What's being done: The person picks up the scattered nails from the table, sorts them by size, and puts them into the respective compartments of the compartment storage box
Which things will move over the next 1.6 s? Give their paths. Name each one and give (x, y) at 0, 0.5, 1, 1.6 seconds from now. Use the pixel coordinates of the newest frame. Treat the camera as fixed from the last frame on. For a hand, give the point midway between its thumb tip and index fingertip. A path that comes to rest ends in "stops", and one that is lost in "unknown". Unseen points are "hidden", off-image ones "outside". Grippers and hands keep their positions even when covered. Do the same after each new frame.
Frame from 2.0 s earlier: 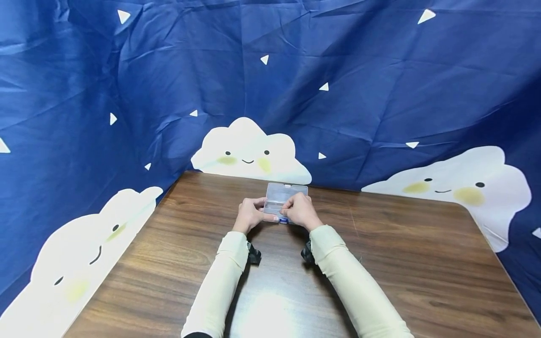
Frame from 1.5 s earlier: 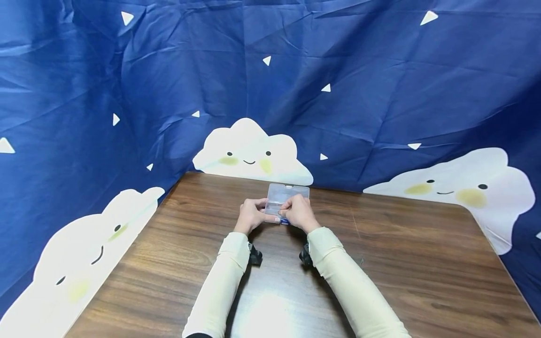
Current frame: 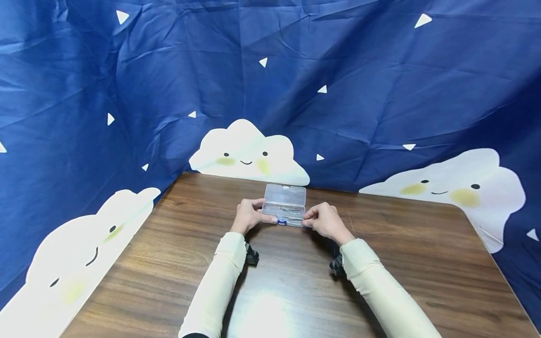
right hand: (310, 221) (324, 228) (332, 239) (338, 251)

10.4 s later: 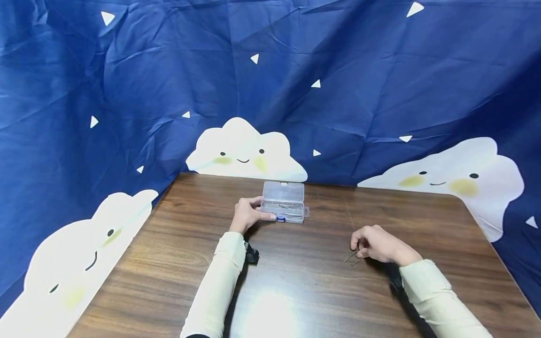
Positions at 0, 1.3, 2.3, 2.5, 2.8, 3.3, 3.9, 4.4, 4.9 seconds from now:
long silver nail: (350, 256) (338, 233) (311, 218) (305, 217) (299, 215) (295, 213) (288, 213) hidden hidden
right hand: (363, 252) (353, 231) (326, 217) (321, 216) (314, 213) (309, 212) (304, 212) (308, 209) (325, 218)

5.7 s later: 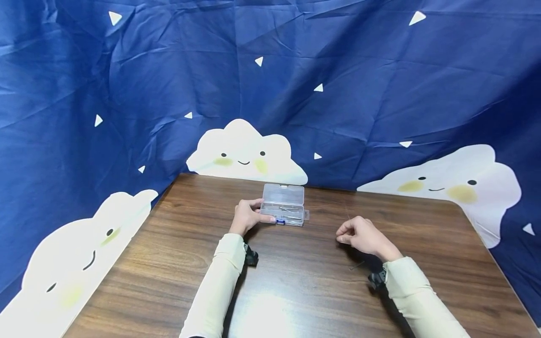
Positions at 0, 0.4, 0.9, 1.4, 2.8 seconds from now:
long silver nail: (354, 267) (354, 267) (354, 267) (354, 267) (319, 226)
right hand: (343, 238) (354, 250) (364, 263) (373, 265) (333, 225)

